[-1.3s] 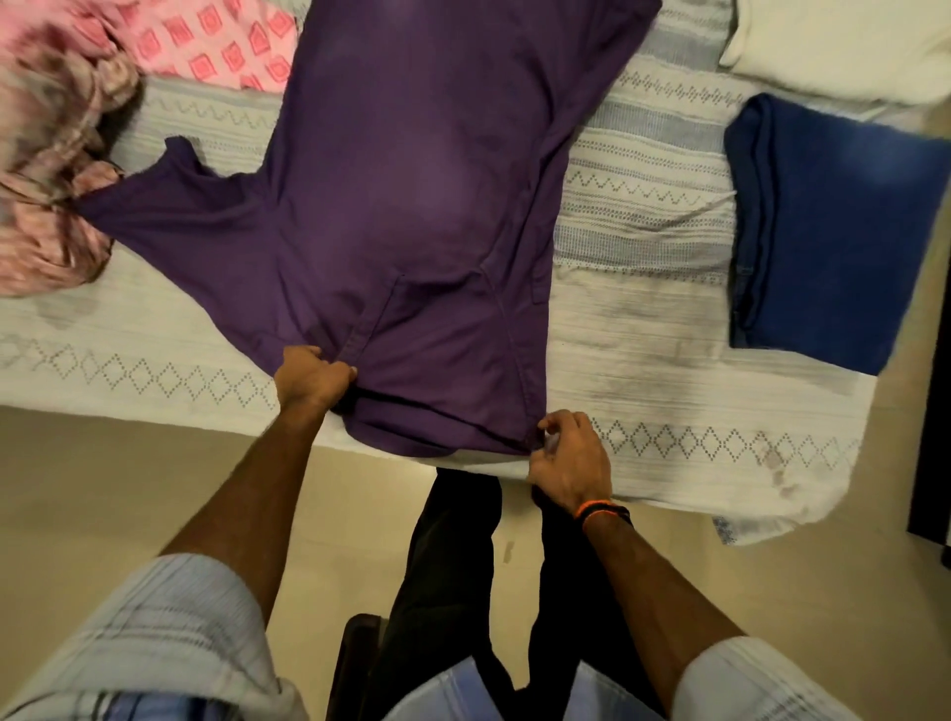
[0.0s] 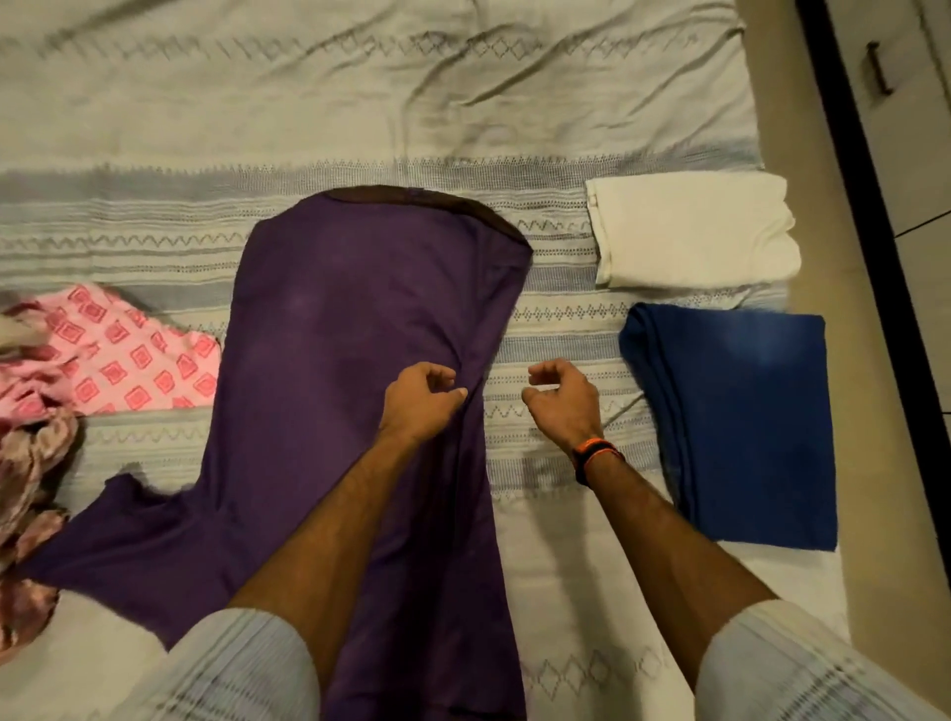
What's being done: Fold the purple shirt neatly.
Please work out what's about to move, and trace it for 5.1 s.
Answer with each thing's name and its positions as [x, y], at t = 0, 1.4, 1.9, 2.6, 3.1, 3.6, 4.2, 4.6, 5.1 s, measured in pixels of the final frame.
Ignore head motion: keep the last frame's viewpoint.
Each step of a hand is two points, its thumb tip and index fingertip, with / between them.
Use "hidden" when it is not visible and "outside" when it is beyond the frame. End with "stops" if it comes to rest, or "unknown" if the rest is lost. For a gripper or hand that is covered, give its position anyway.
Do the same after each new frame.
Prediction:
purple button-up shirt: [357, 439] [373, 380] [364, 377] [362, 387] [361, 401] [362, 410] [369, 427] stops
left hand: [463, 389]/[450, 374] [451, 248]/[434, 234] [464, 276]/[459, 250] [471, 377]/[464, 315] [442, 449]/[446, 376] [445, 507]/[456, 433] [445, 595]/[417, 516] outside/[337, 669] outside
right hand: [527, 389]/[532, 372] [493, 228]/[505, 229] [475, 253]/[485, 229] [483, 358]/[486, 321] [490, 439]/[501, 391] [488, 535]/[482, 483] [485, 605]/[504, 538] outside/[474, 674] outside

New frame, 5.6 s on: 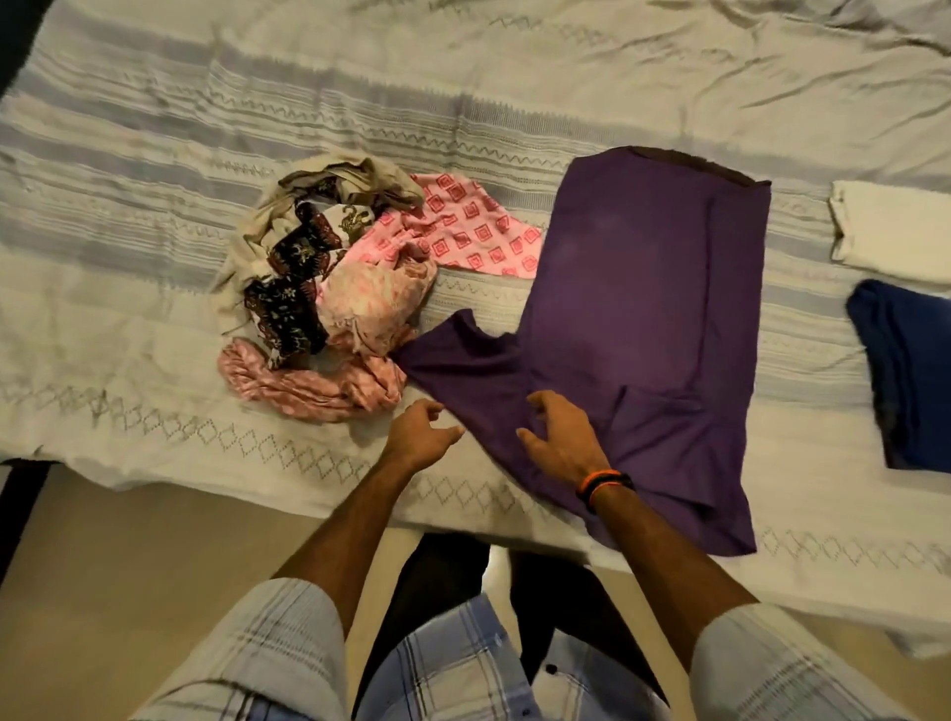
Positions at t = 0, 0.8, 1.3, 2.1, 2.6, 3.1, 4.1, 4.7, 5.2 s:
purple button-up shirt: [632, 327] [644, 326] [644, 320] [642, 327] [649, 331] [649, 330] [657, 336] stops
left hand: [463, 427]/[439, 408] [433, 358]/[397, 387] [421, 356]/[417, 377] [621, 431]/[610, 422] [680, 484]/[685, 455] [544, 482]/[542, 451] [531, 495]/[529, 475] [573, 448]/[563, 428] [587, 364]/[584, 346]
right hand: [518, 433]/[531, 401] [471, 309]/[468, 304] [474, 305]/[464, 293] [624, 354]/[604, 343] [676, 401]/[667, 422] [681, 450]/[687, 451] [686, 490]/[690, 493] [669, 459]/[678, 446] [663, 390]/[673, 383]

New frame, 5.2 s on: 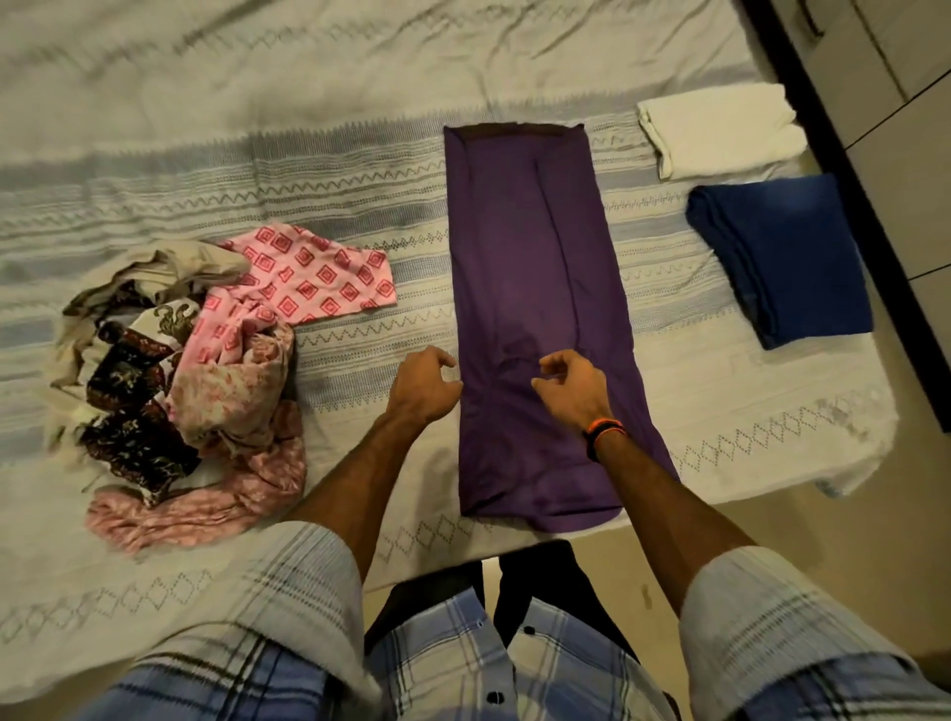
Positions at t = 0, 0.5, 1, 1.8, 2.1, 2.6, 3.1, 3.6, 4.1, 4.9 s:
purple button-up shirt: [538, 312] [538, 312] [538, 312] [535, 298] [538, 299] [537, 296] [534, 281] [537, 291] [538, 299] [536, 285]
left hand: [458, 382]/[451, 364] [460, 290]/[448, 279] [452, 199]/[443, 195] [441, 171]/[443, 178] [444, 167]/[442, 173] [448, 161]/[430, 158] [448, 166]/[444, 150] [460, 189]/[450, 144] [459, 267]/[454, 194] [474, 351]/[475, 283]
right hand: [536, 378]/[545, 366] [514, 292]/[519, 283] [481, 191]/[488, 187] [480, 133]/[486, 153] [465, 167]/[482, 158] [480, 156]/[499, 142] [478, 146]/[480, 140] [485, 161]/[482, 137] [491, 222]/[488, 196] [503, 344]/[496, 309]

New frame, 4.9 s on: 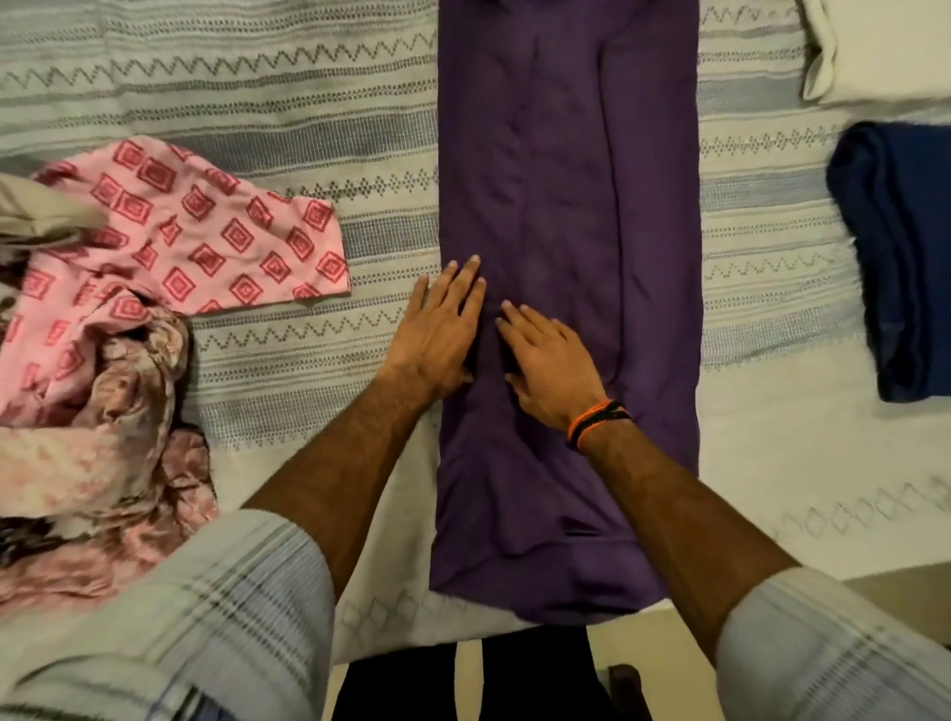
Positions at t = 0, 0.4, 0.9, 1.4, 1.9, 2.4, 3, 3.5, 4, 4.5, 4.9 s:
purple button-up shirt: [569, 275] [569, 319] [569, 319] [569, 319] [552, 312] [551, 313] [556, 310] [559, 381] [553, 410] [552, 404] [552, 402]
left hand: [464, 376]/[474, 273] [494, 407]/[479, 317] [555, 399]/[507, 318] [584, 178]/[538, 117] [493, 44]/[432, 9] [494, 7]/outside outside [498, 237]/[530, 215] [472, 411]/[502, 382] [547, 400]/[534, 351] [534, 433]/[559, 414]
right hand: [508, 372]/[503, 314] [521, 393]/[541, 329] [626, 378]/[668, 301] [671, 161]/[700, 102] [657, 46]/[694, 11] [636, 27]/[669, 13] [656, 4]/outside [709, 212]/[684, 197] [702, 390]/[679, 377] [610, 364]/[642, 337] [620, 432]/[598, 413]

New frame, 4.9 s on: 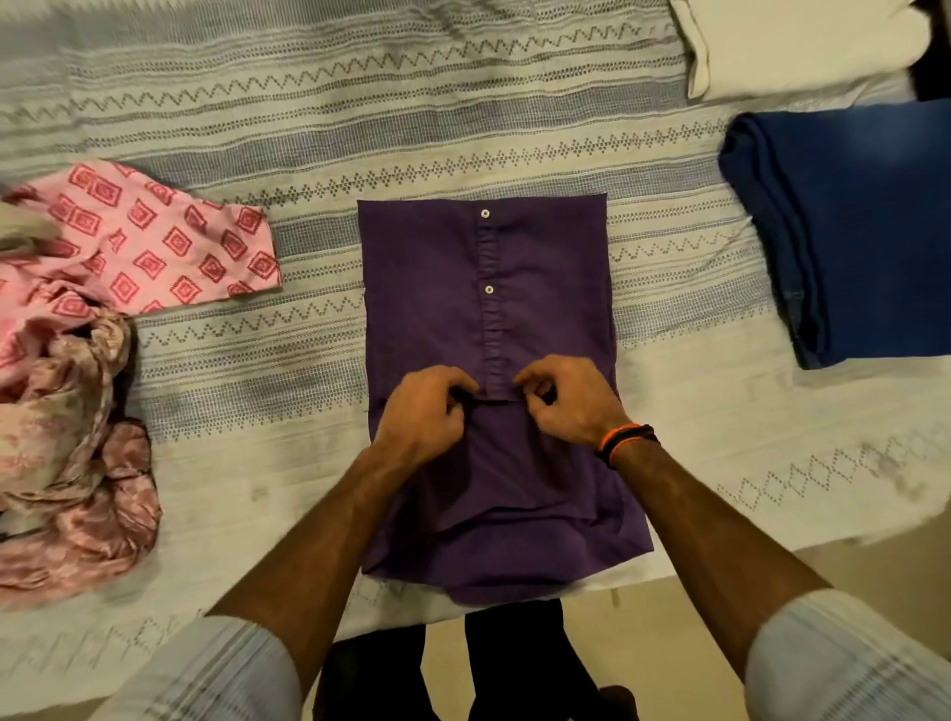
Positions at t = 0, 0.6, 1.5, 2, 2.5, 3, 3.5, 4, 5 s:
purple button-up shirt: [496, 394] [493, 395] [491, 412] [493, 409] [499, 425] [505, 450] [499, 449] [496, 458] [495, 458]
left hand: [451, 406]/[476, 388] [398, 409]/[406, 400] [403, 220]/[347, 199] [395, 209]/[378, 206] [385, 341]/[381, 322] [384, 584]/[400, 561] [390, 626]/[406, 601] [474, 585]/[458, 441] [461, 581]/[454, 428]
right hand: [532, 401]/[515, 386] [578, 403]/[572, 390] [575, 226]/[611, 191] [579, 215]/[596, 201] [633, 324]/[629, 305] [670, 543]/[642, 530] [657, 605]/[630, 584] [534, 590]/[538, 436] [527, 575]/[538, 422]

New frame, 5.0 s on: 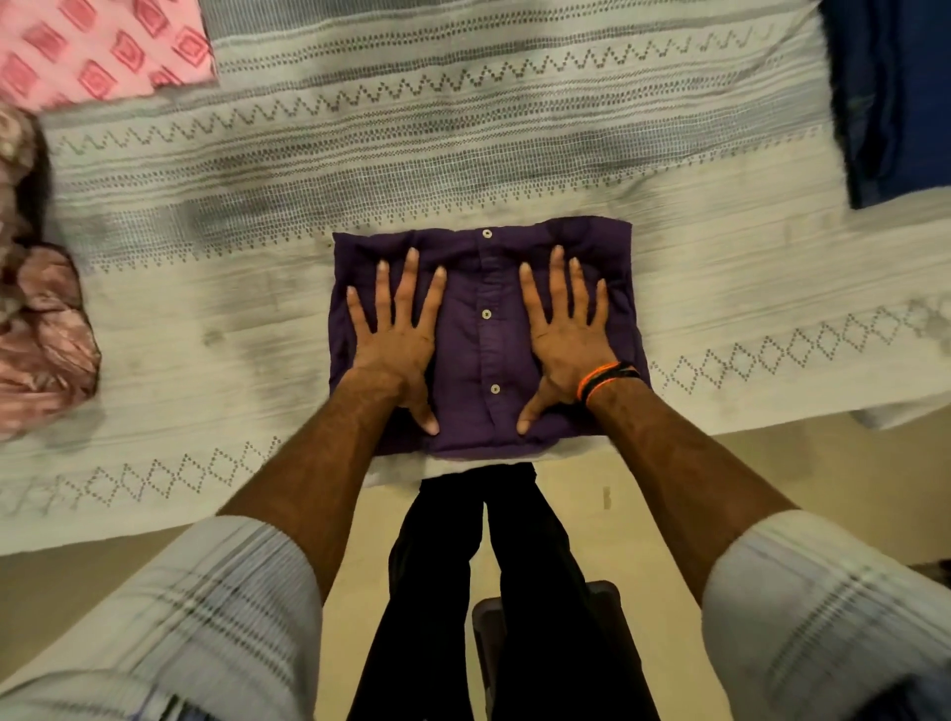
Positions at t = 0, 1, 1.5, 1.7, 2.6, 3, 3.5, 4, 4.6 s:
purple button-up shirt: [486, 337] [490, 347] [474, 184] [481, 203] [468, 352] [468, 343] [470, 336] [490, 445] [662, 555]
left hand: [439, 438]/[432, 266] [400, 337]/[372, 321] [310, 245]/[293, 214] [271, 308]/[261, 262] [356, 385]/[308, 355] [382, 352]/[352, 348] [373, 348]/[352, 323] [343, 447]/[312, 395] [473, 543]/[413, 445]
right hand: [514, 433]/[533, 265] [575, 325]/[589, 305] [654, 211]/[666, 162] [674, 262]/[693, 198] [584, 359]/[629, 322] [549, 332]/[599, 317] [558, 319]/[582, 292] [639, 414]/[652, 364] [916, 542]/[926, 472]

